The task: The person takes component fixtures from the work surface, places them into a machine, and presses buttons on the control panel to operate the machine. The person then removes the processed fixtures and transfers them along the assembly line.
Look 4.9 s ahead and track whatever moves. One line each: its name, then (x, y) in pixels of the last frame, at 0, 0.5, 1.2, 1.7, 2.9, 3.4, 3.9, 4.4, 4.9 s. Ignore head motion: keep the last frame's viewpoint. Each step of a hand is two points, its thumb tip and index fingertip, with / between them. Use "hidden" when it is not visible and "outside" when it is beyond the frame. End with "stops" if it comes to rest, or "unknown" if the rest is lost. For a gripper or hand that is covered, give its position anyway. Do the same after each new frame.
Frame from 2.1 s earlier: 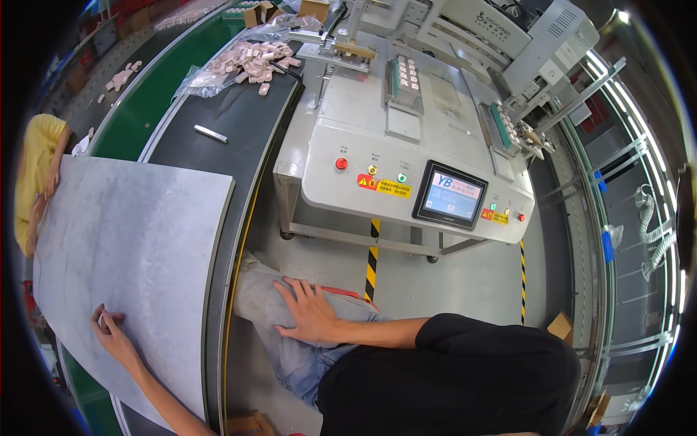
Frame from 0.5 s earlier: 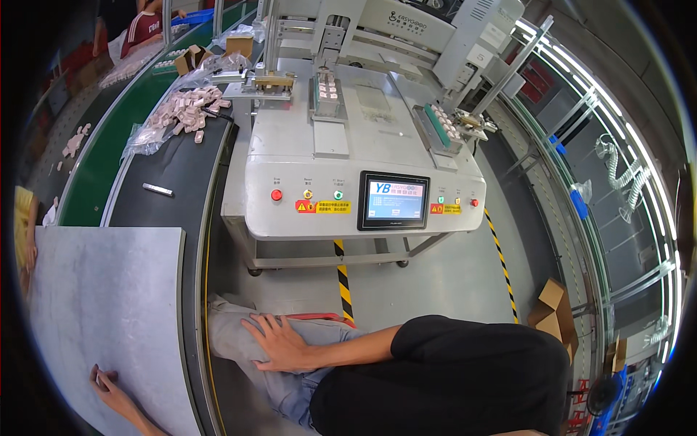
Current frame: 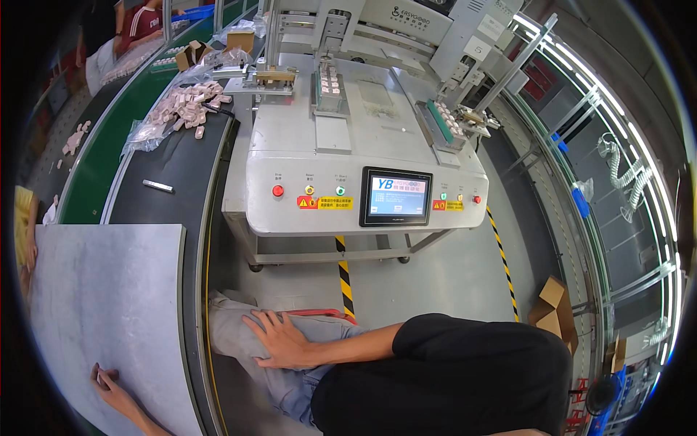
green fixture with white components: (445, 122) (445, 122) (445, 122) (445, 122) (439, 125) (444, 122) (350, 125) (89, 344) (91, 401)
left hand: (98, 369)/(95, 363) (97, 370)/(94, 364) (97, 369)/(94, 363) (97, 370)/(94, 364) (100, 370)/(97, 364) (104, 372)/(102, 366) (104, 365)/(102, 360) (94, 371)/(95, 336) (94, 369)/(90, 359)
right hand: (258, 358)/(247, 316) (258, 358)/(246, 315) (258, 358)/(246, 316) (258, 358)/(247, 315) (443, 118)/(457, 109) (440, 131)/(458, 129) (367, 105)/(361, 123) (104, 322)/(112, 308) (136, 394)/(92, 356)

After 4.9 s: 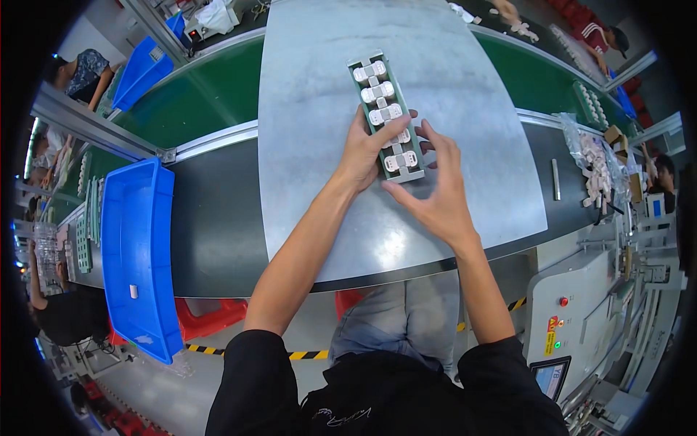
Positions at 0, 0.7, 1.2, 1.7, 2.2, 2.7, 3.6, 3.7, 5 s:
green fixture with white components: (386, 118) (410, 121) (253, 59) (227, 84) (209, 96) stops
left hand: (405, 117)/(398, 103) (392, 109)/(390, 109) (254, 59)/(247, 65) (230, 84)/(211, 98) (259, 63)/(241, 58) (306, 85)/(308, 83) (301, 79)/(302, 77) stops
right hand: (390, 186)/(428, 124) (408, 192)/(429, 134) (416, 192)/(430, 147) (412, 190)/(425, 146) (410, 188)/(416, 159) (526, 171)/(527, 171) (516, 170)/(523, 169) stops

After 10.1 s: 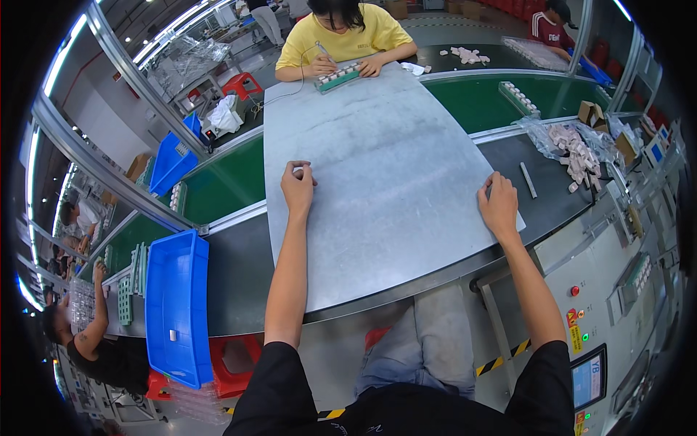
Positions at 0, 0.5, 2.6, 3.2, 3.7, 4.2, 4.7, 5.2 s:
green fixture with white components: (518, 99) (518, 99) (518, 99) (486, 94) (469, 87) (400, 98) (415, 103) (415, 103)
right hand: (485, 187)/(490, 185) (484, 189)/(490, 186) (490, 162)/(497, 160) (490, 108)/(505, 96) (473, 101)/(489, 80) (408, 114)/(412, 84) (558, 193)/(573, 178) (623, 288)/(642, 296)

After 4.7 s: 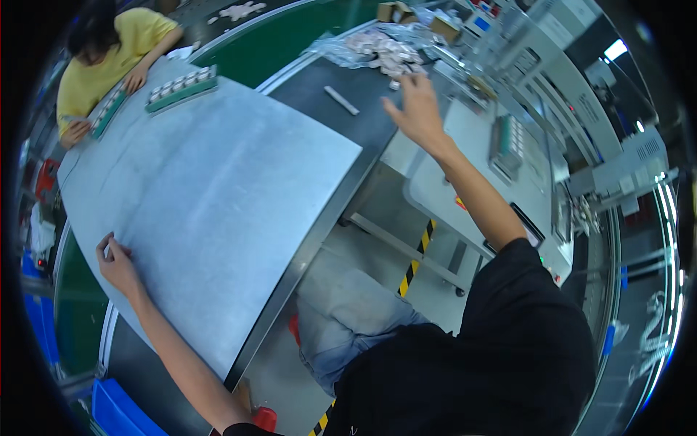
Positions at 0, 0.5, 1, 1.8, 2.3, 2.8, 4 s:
green fixture with white components: (509, 144) (513, 142) (521, 195) (228, 318) (157, 347) (82, 293) (82, 327)
green fixture with white components: (182, 89) (182, 89) (182, 89) (182, 89) (182, 89) (182, 89) (130, 193)
left hand: (110, 238)/(110, 234) (110, 235)/(110, 231) (109, 242)/(109, 238) (249, 303)/(232, 293) (185, 322)/(166, 323) (92, 287)/(94, 295) (138, 213)/(114, 215)
right hand: (385, 101)/(396, 79) (501, 151)/(525, 149) (538, 214)/(537, 203) (305, 378)/(258, 288) (255, 175)/(249, 161) (259, 179)/(255, 166) (251, 188)/(247, 174)

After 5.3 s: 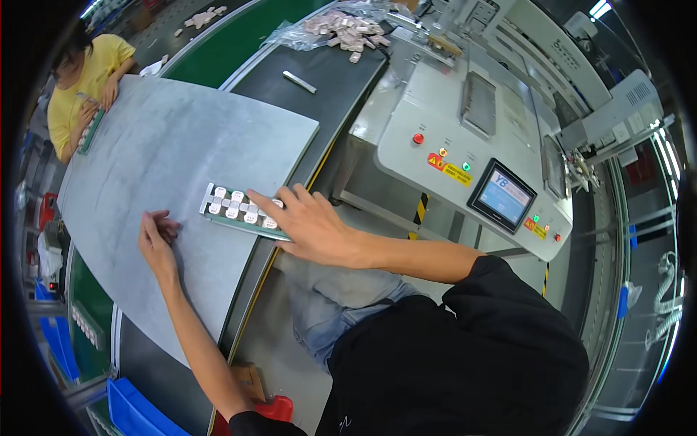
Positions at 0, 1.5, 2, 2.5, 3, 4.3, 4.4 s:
green fixture with white components: (248, 213) (483, 103) (482, 99) (479, 92) stops
left hand: (146, 214)/(166, 213) (156, 215)/(169, 219) (157, 218)/(169, 222) (156, 216)/(167, 220) (164, 215)/(174, 216) (159, 217)/(167, 220) (159, 217)/(167, 220)
right hand: (283, 241)/(255, 188) (469, 119)/(509, 110) (481, 129)/(503, 107) (470, 158)/(488, 144) (454, 185)/(469, 173) (264, 128)/(279, 102) (263, 127)/(279, 101)

